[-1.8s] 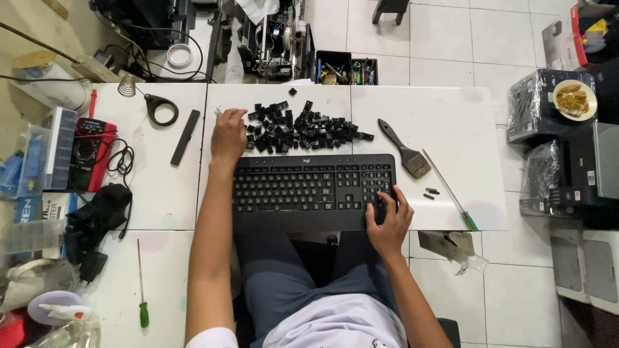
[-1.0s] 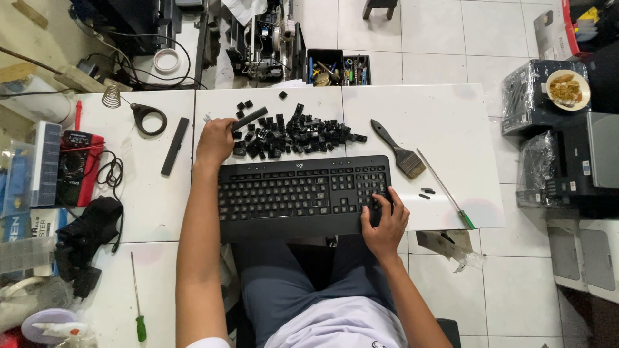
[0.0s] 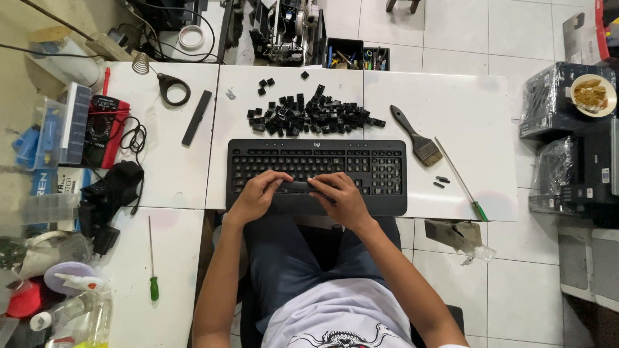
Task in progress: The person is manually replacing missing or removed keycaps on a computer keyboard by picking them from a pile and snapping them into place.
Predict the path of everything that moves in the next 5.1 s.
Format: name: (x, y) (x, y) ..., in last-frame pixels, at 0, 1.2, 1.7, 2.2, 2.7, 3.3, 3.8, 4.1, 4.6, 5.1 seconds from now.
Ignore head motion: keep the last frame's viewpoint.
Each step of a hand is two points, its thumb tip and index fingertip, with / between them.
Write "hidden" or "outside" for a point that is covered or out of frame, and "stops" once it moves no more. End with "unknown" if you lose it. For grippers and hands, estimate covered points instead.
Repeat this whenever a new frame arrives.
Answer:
black keyboard: (317, 177) (317, 177) (317, 177) (314, 176) (325, 173) (337, 174) stops
long black spacebar keycap: (298, 186) (282, 190) (287, 191) (296, 189) (400, 187) (416, 186) (400, 182) (335, 190) (306, 186) (305, 186)
left hand: (280, 178)/(293, 178) (269, 193)/(270, 184) (247, 181)/(237, 169) (257, 189)/(247, 174) (271, 190)/(258, 171) (281, 190)/(270, 168) (280, 184)/(271, 169) (298, 193)/(298, 181) (292, 189)/(291, 178) (294, 190)/(292, 182)
right hand: (313, 192)/(308, 179) (299, 196)/(295, 186) (298, 198)/(296, 188) (312, 194)/(307, 183) (400, 191)/(404, 180) (415, 191)/(419, 180) (403, 190)/(407, 178) (350, 196)/(347, 185) (323, 191)/(320, 184) (322, 191)/(319, 185)

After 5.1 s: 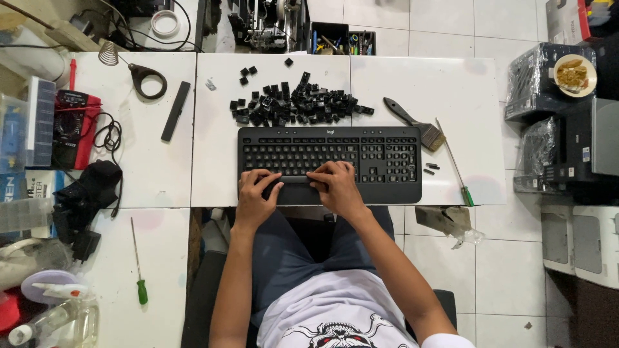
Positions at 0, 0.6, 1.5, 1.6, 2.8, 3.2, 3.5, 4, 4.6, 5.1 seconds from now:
left hand: (283, 183)/(281, 175) (282, 179)/(281, 176) (282, 183)/(287, 178) (282, 185)/(287, 178) (274, 176)/(278, 169) (284, 184)/(284, 173) (283, 184)/(284, 176) (285, 183)/(284, 177) (284, 183)/(284, 178) (294, 183)/(298, 176)

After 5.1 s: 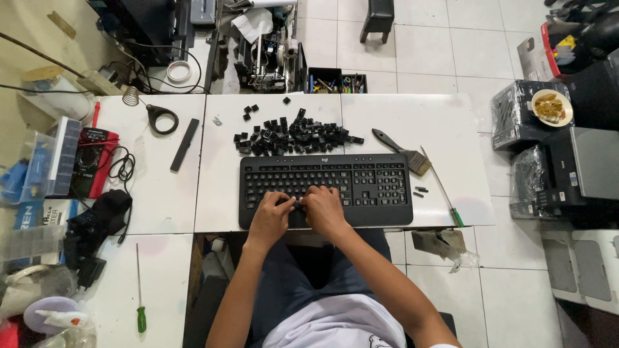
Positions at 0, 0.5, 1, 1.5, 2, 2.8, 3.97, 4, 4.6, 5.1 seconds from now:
left hand: (292, 208)/(296, 201) (292, 207)/(294, 201) (292, 206)/(294, 199) (293, 206)/(296, 200) (293, 207)/(294, 201) (292, 205)/(295, 200) (291, 206)/(293, 205) (291, 205)/(293, 205) (287, 206)/(291, 206) (270, 216)/(269, 206)
right hand: (306, 209)/(304, 207) (303, 208)/(301, 202) (302, 206)/(300, 201) (304, 205)/(301, 202) (303, 206)/(299, 202) (303, 204)/(300, 200) (310, 207)/(304, 208) (310, 207)/(304, 208) (311, 209)/(304, 208) (307, 224)/(311, 201)

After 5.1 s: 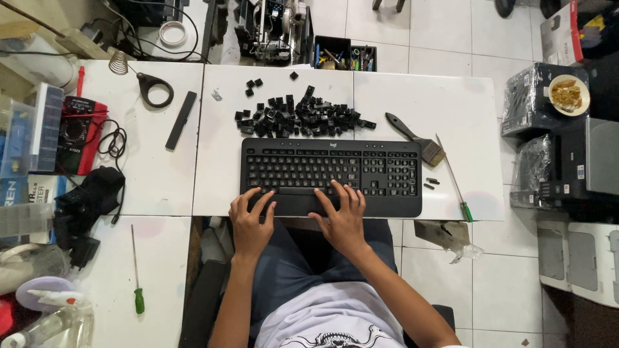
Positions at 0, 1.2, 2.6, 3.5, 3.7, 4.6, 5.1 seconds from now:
small black keycap: hidden (242, 120) (222, 135) (336, 197) (365, 178) (373, 162) (404, 155)
left hand: (273, 204)/(272, 193) (242, 134)/(252, 127) (231, 137)/(229, 126) (334, 196)/(334, 191) (321, 191)/(321, 182) (314, 191)/(314, 185) (313, 191)/(314, 186)
right hand: (311, 213)/(317, 190) (312, 220)/(312, 194) (310, 222)/(312, 194) (340, 201)/(338, 191) (364, 184)/(364, 172) (377, 165)/(373, 158) (403, 159)/(404, 149)

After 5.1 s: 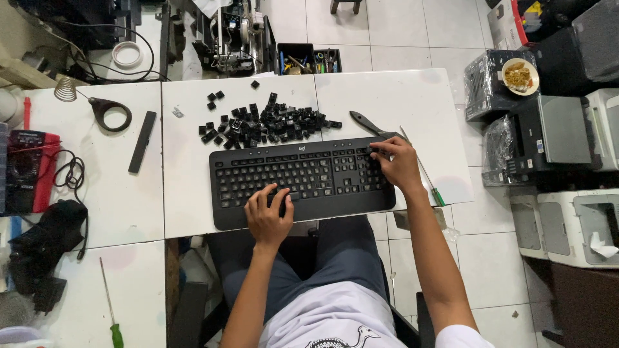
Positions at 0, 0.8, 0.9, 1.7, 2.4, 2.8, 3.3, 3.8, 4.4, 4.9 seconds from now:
small black keycap: (371, 151) (360, 158) (360, 158) (348, 160) (345, 159) (328, 176) (321, 178) (241, 194) (220, 193) (221, 193)
left hand: (287, 198)/(287, 192) (287, 197)/(287, 191) (287, 197)/(287, 191) (287, 198)/(287, 191) (286, 198)/(287, 192) (286, 199)/(287, 192) (285, 200)/(286, 193) (217, 200)/(208, 189) (215, 201)/(213, 188) (217, 204)/(216, 189)
right hand: (371, 154)/(370, 144) (361, 160)/(359, 155) (363, 159)/(359, 154) (348, 166)/(347, 151) (344, 166)/(345, 145) (328, 180)/(325, 169) (325, 181)/(321, 173) (244, 198)/(238, 189) (224, 195)/(219, 187) (224, 195)/(220, 188)

